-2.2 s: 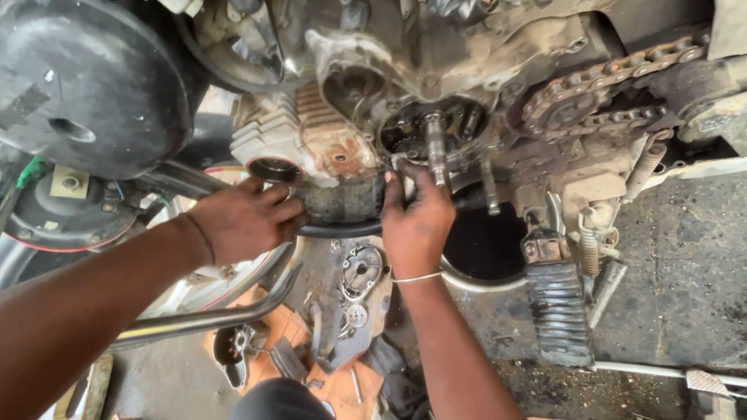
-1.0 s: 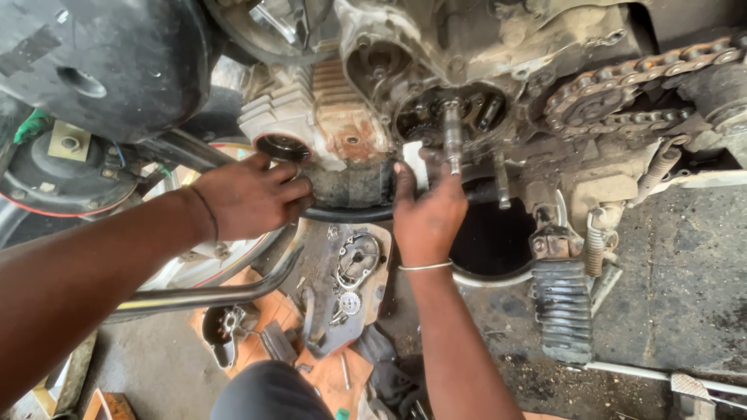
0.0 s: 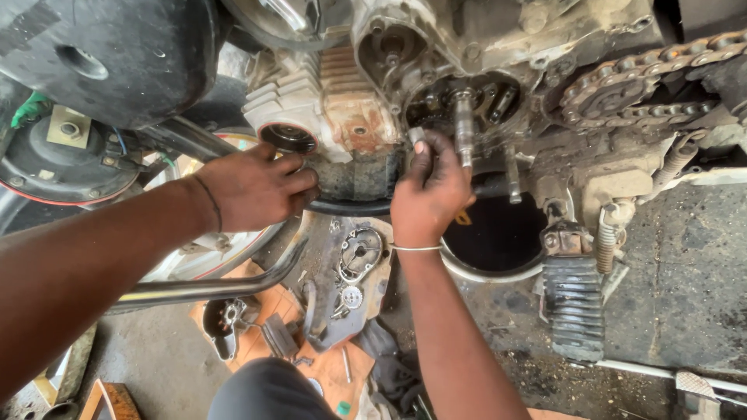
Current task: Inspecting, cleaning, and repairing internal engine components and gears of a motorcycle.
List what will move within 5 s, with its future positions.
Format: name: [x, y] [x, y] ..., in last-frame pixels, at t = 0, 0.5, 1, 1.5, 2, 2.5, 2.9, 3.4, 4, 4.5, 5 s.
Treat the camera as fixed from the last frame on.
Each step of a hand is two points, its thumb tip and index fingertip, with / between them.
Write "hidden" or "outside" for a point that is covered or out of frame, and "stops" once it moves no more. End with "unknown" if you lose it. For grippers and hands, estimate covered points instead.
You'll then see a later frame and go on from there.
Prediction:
small pale piece of sandpaper: [417, 136] [417, 135] [413, 137] [409, 139] [402, 132] [411, 134] [419, 137] [401, 117] [422, 157] [418, 140] [417, 132]
left hand: [279, 199]/[303, 187] [279, 203]/[308, 189] [276, 200]/[302, 185] [278, 201]/[297, 186] [280, 199]/[298, 187] [274, 202]/[295, 187] [272, 206]/[297, 190] [276, 207]/[296, 193] [266, 212]/[292, 199] [268, 211]/[289, 201] [264, 207]/[285, 200]
right hand: [418, 149]/[421, 135] [421, 141]/[425, 131] [419, 154]/[437, 137] [404, 146]/[413, 113] [397, 138]/[412, 112] [401, 138]/[424, 122] [407, 138]/[413, 144] [403, 133]/[412, 107] [404, 159]/[435, 139] [429, 169]/[426, 126] [429, 154]/[419, 120]

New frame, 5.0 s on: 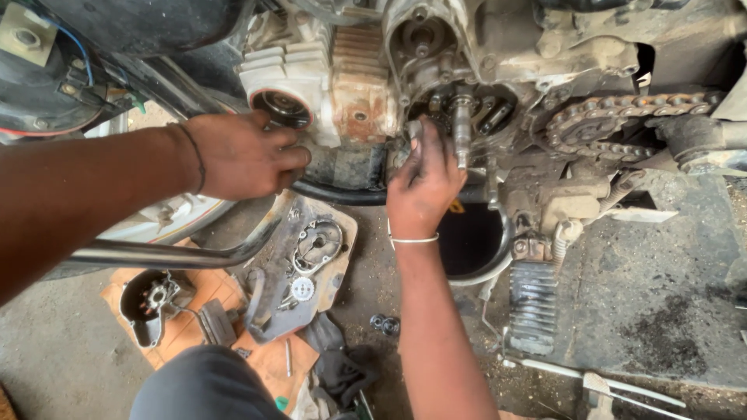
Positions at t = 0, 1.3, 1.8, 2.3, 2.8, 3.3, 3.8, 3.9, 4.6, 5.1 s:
small pale piece of sandpaper: [414, 129] [410, 136] [410, 134] [419, 153] [402, 157] [399, 139] [353, 215] [362, 207] [435, 136] [447, 131]
left hand: [243, 173]/[266, 170] [249, 180]/[278, 172] [250, 180]/[276, 177] [247, 178]/[275, 173] [250, 180]/[266, 170] [253, 182]/[267, 173] [249, 185]/[262, 177] [242, 184]/[267, 178] [276, 187]/[289, 172] [277, 182]/[288, 173]
right hand: [420, 153]/[420, 118] [412, 162]/[424, 123] [412, 153]/[424, 126] [412, 168]/[426, 148] [396, 148]/[408, 120] [389, 145]/[408, 129] [335, 216]/[352, 222] [333, 210]/[353, 210] [431, 155]/[470, 120] [439, 154]/[461, 126]

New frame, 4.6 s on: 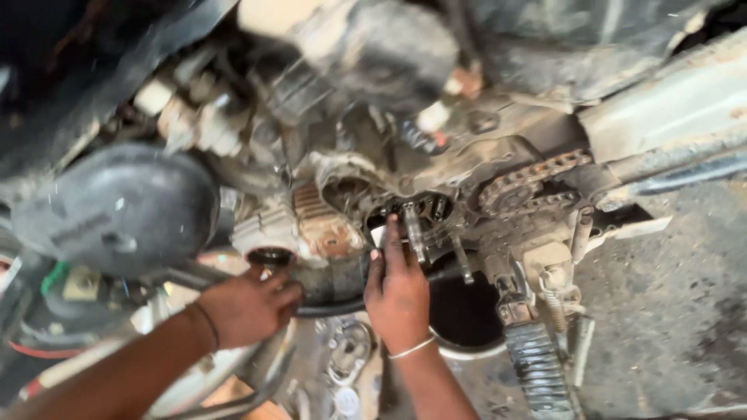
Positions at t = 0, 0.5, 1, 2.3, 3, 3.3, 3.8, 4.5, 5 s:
left hand: [273, 318]/[281, 301] [272, 314]/[281, 302] [269, 310]/[281, 299] [261, 306]/[274, 296] [254, 307]/[274, 294] [254, 309]/[257, 299] [250, 304]/[261, 292] [250, 303]/[261, 292] [252, 306]/[255, 299]
right hand: [380, 252]/[400, 214] [383, 251]/[390, 224] [383, 264]/[390, 239] [373, 245]/[376, 213] [378, 255]/[372, 230] [381, 257]/[372, 231] [375, 258]/[369, 229] [370, 250]/[371, 228] [371, 248]/[370, 220]

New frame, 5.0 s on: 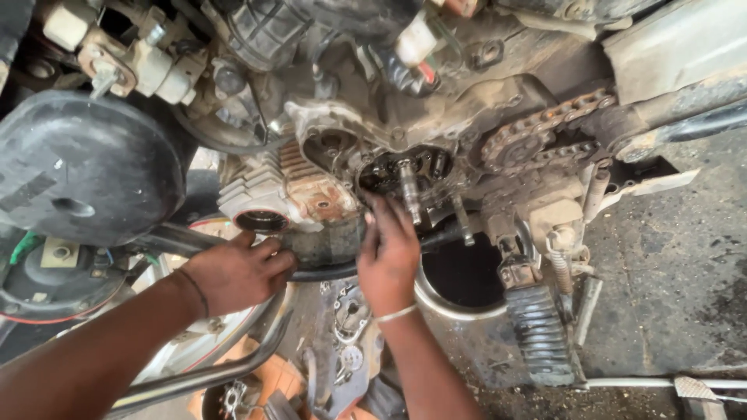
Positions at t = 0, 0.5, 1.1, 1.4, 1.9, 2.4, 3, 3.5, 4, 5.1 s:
left hand: [258, 285]/[261, 277] [259, 282]/[268, 268] [262, 286]/[274, 274] [263, 283]/[278, 272] [270, 291]/[282, 280] [266, 288]/[279, 278] [267, 288]/[280, 277] [280, 286]/[289, 272] [243, 271]/[268, 248] [252, 261]/[285, 238]
right hand: [375, 221]/[372, 192] [369, 224]/[367, 189] [365, 217]/[368, 182] [359, 223]/[363, 189] [375, 193]/[380, 169] [376, 195]/[383, 168] [379, 192]/[387, 165] [377, 201]/[389, 171] [409, 196]/[414, 168] [400, 185]/[398, 163]

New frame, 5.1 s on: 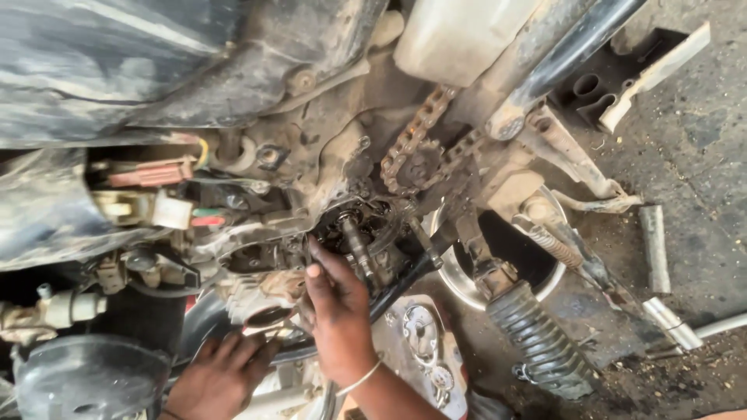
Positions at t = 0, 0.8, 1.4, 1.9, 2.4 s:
left hand: [251, 375]/[274, 337] [228, 396]/[253, 355] [230, 412]/[247, 387] unknown
right hand: [313, 275]/[308, 248] [275, 310]/[285, 268] [341, 351]/[329, 322] [424, 312]/[427, 292] [369, 279]/[368, 263]

